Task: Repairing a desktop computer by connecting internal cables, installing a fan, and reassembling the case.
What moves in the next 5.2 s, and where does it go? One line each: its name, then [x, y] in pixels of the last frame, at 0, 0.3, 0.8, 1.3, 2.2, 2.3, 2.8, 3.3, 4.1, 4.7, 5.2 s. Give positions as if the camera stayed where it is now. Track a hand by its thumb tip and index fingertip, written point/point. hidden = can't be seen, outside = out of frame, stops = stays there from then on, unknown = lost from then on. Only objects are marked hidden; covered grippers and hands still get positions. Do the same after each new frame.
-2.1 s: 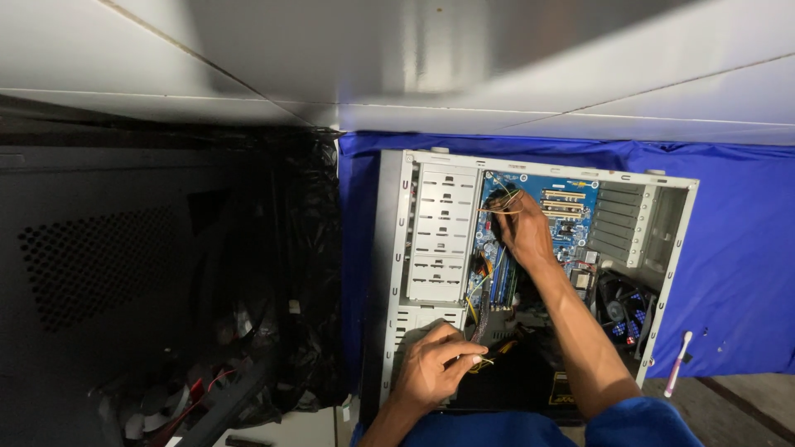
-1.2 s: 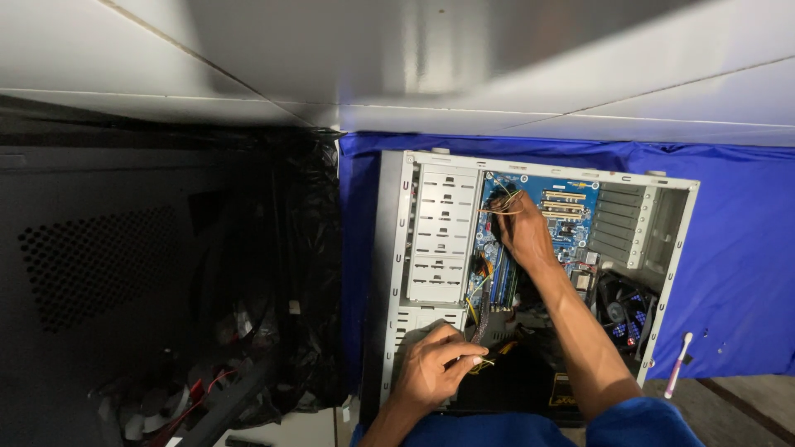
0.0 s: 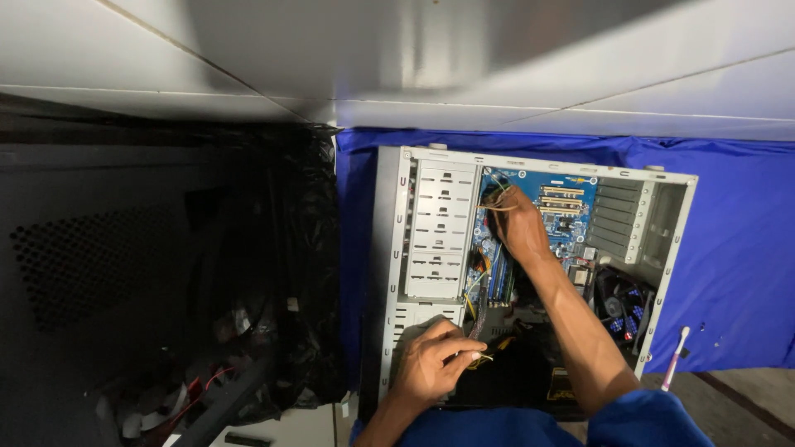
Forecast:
thin multicolored connector wires: [497, 199] [496, 195] [502, 203] [511, 205] [511, 214] [510, 210] [511, 230] [504, 227] [501, 226] stops
left hand: [473, 355]/[482, 347] [472, 353]/[480, 348] [468, 351]/[473, 344] [476, 342]/[479, 336] [477, 340]/[482, 333] [478, 340]/[482, 334] [477, 340]/[480, 334] [475, 342]/[477, 333] [472, 360]/[476, 354] stops
right hand: [495, 205]/[493, 209] [499, 202]/[489, 202] [502, 207]/[498, 202] [488, 200]/[495, 201] [487, 196]/[500, 204] [493, 189]/[500, 202] [499, 209]/[500, 204] [491, 205]/[491, 205] [483, 206]/[500, 202] stops

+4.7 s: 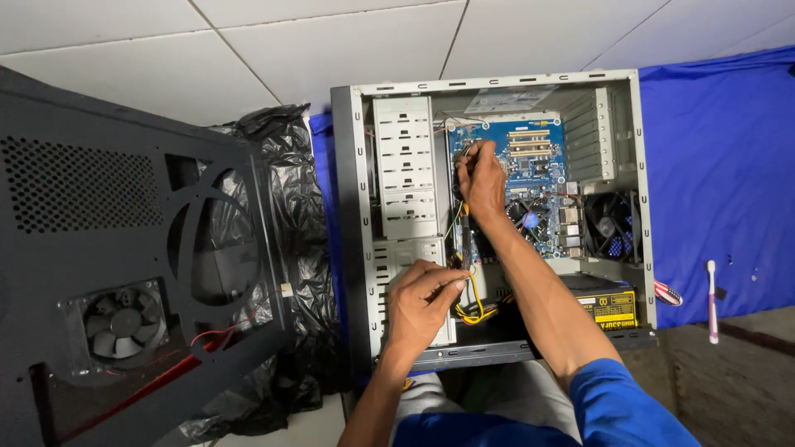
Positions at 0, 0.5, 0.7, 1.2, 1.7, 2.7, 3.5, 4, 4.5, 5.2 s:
black case side panel with fan: [127, 267] [127, 267] [127, 267] [127, 267] [127, 267] [127, 267] [127, 267] [127, 267] [142, 265] [174, 276]
thin multicolored connector wires: [465, 156] [462, 153] [461, 150] [458, 153] [456, 181] hidden hidden hidden hidden hidden
left hand: [463, 281]/[467, 272] [462, 281]/[467, 273] [463, 279]/[467, 272] [456, 277]/[457, 270] [454, 275]/[454, 266] [334, 308]/[310, 289] [330, 302]/[321, 293] [322, 306]/[305, 294] [69, 413]/outside [83, 420]/[36, 424]
right hand: [462, 165]/[472, 152] [460, 162]/[468, 148] [458, 162]/[465, 146] [456, 165]/[464, 149] [460, 178]/[471, 170] [413, 207]/[410, 204] [373, 204]/[371, 216] [404, 183]/[393, 181] [653, 265]/[647, 248] [626, 344]/[637, 327]

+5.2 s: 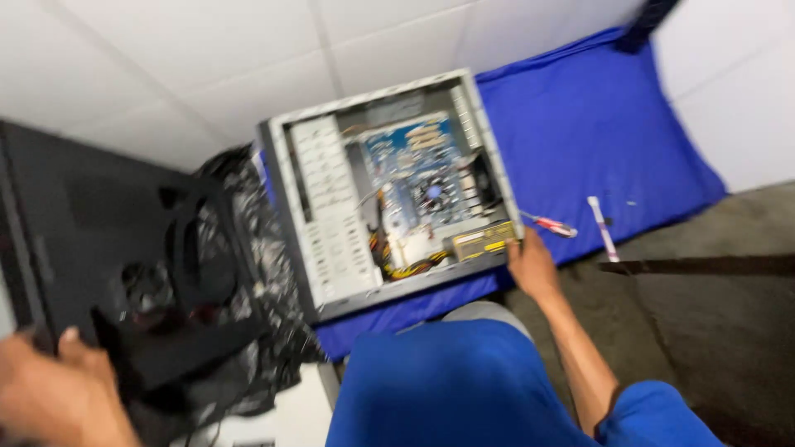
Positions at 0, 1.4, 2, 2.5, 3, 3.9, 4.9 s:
black case side panel with fan: [143, 273] [373, 169] [425, 175] [409, 104] [426, 145] [390, 169] [383, 173]
left hand: [68, 343]/[33, 340] [416, 368]/[405, 306] [400, 295]/[432, 261] [520, 255]/[487, 223] [269, 259]/[239, 257] [302, 234]/[280, 223] [307, 236]/[284, 225]
right hand: [512, 242]/[520, 229] [622, 139]/[538, 92] [548, 180]/[552, 162] [504, 207]/[505, 184] [574, 128]/[553, 129] [471, 138]/[476, 128] [469, 144]/[476, 129]

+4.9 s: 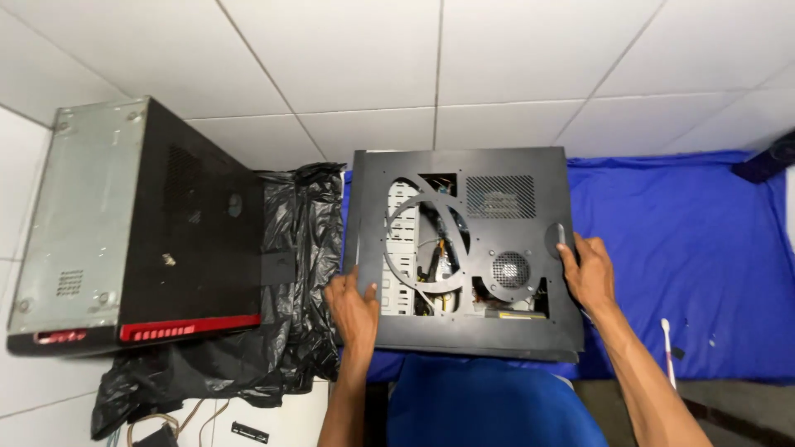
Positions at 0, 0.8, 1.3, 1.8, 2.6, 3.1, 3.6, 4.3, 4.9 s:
black case side panel with fan: [462, 246] [472, 249] [473, 250] [475, 247] [478, 251] [492, 264] [520, 256] [524, 247] [539, 241]
open desktop computer case: [457, 253] [457, 253] [457, 253] [457, 253] [457, 253] [485, 267] [517, 260] [530, 256] [542, 251]
left hand: [375, 286]/[358, 269] [378, 270]/[350, 255] [389, 285]/[362, 259] [393, 284]/[365, 256] [387, 292]/[352, 274] [379, 300]/[356, 289] [507, 270]/[485, 248] [608, 219]/[614, 180] [607, 257]/[608, 219]
right hand: [559, 249]/[570, 236] [574, 254]/[581, 241] [574, 256]/[582, 242] [572, 258]/[583, 238] [658, 236]/[646, 226] [598, 245]/[585, 236] [629, 340]/[628, 325] [711, 340]/[713, 335] [682, 336]/[681, 328]

